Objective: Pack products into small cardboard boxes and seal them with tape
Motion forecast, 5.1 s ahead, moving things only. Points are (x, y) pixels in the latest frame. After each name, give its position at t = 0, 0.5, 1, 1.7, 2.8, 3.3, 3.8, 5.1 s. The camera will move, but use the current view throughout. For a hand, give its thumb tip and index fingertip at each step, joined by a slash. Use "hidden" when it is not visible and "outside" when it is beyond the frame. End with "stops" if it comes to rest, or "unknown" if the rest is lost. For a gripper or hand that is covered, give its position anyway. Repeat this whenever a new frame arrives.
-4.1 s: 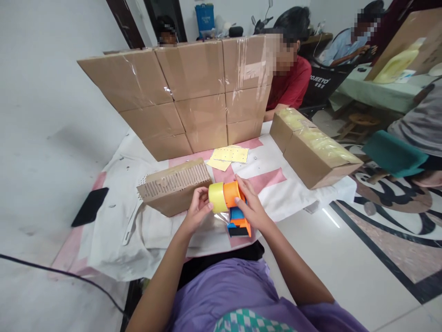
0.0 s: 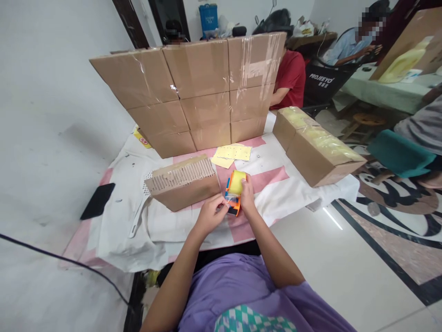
yellowish tape roll: (238, 183) (234, 181) (235, 182) (237, 182) (242, 192) (246, 194) (249, 190) (245, 174)
orange and blue tape dispenser: (233, 197) (232, 196) (234, 198) (235, 200) (239, 209) (240, 211) (243, 209) (242, 196)
left hand: (228, 205)/(226, 211) (227, 226)/(219, 231) (234, 227)/(228, 234) (233, 227)/(230, 234) unknown

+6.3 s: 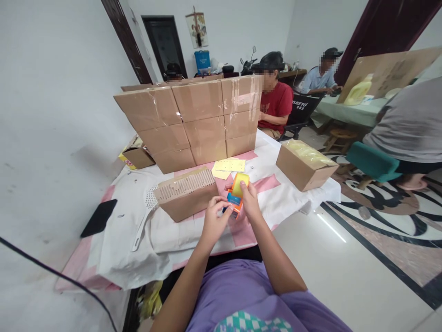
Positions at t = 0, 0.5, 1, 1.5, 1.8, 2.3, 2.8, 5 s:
yellowish tape roll: (240, 184) (247, 181) (246, 190) (253, 168) stops
orange and blue tape dispenser: (235, 199) (240, 196) (241, 205) (250, 182) stops
left hand: (232, 207)/(234, 208) (230, 220)/(229, 229) (226, 220)/(226, 225) (193, 199)/(195, 205) (183, 197)/(186, 202) (175, 188)/(179, 193) (177, 174)/(180, 178) (240, 186)/(247, 189)
right hand: (241, 179)/(235, 182) (249, 175)/(241, 179) (254, 180)/(248, 187) (252, 158)/(248, 166) (243, 173)/(248, 171) (188, 212)/(188, 209) (186, 186)/(190, 197) unknown

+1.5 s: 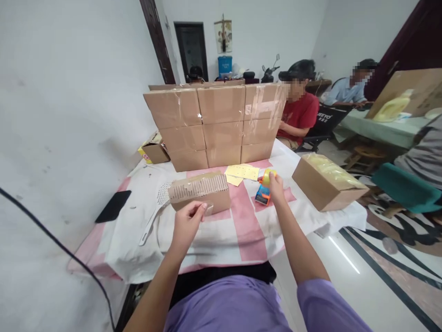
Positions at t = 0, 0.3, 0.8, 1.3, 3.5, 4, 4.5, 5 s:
small cardboard box with corrugated top: (200, 194) (200, 194) (200, 194) (200, 194) hidden (324, 188) (302, 167) (302, 167)
left hand: (206, 204)/(207, 209) (196, 199)/(197, 205) (190, 190)/(192, 195) (193, 176)/(195, 180) (255, 196)/(262, 201) unknown
right hand: (270, 168)/(264, 176) (258, 183)/(264, 181) (200, 217)/(200, 213) (201, 189)/(202, 201) unknown

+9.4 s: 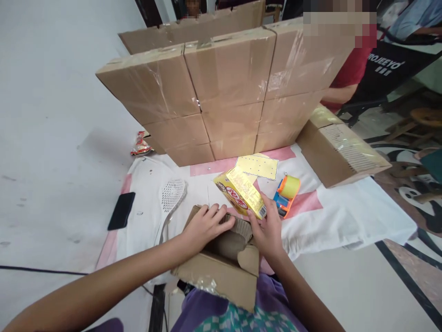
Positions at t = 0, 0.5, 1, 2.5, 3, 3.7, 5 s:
yellowish tape roll: (291, 186) (291, 186) (291, 186) (291, 186) (291, 186) (282, 185) (284, 224)
orange and blue tape dispenser: (285, 200) (285, 200) (285, 200) (285, 200) (285, 200) (275, 196) (282, 248)
small cardboard box with torn flaps: (221, 254) (220, 240) (220, 204) (215, 241) (218, 258) (216, 239) (223, 218)
yellow snack box: (240, 194) (260, 206) (230, 265) (213, 233) (224, 249) hidden hidden
left hand: (218, 223)/(231, 219) (213, 202)/(216, 194) (210, 195)/(212, 196) (211, 206)/(213, 206) (198, 298)/(216, 247) (212, 258)/(225, 248) unknown
right hand: (252, 210)/(259, 192) (276, 228)/(303, 214) (274, 253)/(268, 249) (234, 249)/(227, 244) (252, 244)/(243, 230) (287, 194)/(287, 188) (304, 260)/(280, 238)

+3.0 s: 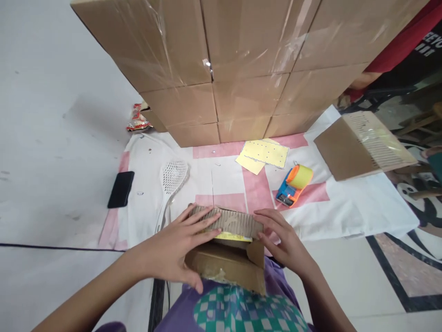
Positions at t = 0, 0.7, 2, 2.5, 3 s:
yellowish tape roll: (302, 177) (293, 174) (307, 220) (341, 199) (353, 189)
orange and blue tape dispenser: (291, 190) (285, 186) (313, 251) (328, 222) (334, 214)
small cardboard box with torn flaps: (227, 245) (221, 225) (223, 200) stops
left hand: (206, 282)/(224, 235) (218, 243)/(232, 234) unknown
right hand: (261, 233)/(253, 219) (298, 185)/(297, 178) (328, 258)/(297, 232) (373, 217)/(333, 207) (398, 201)/(356, 198)

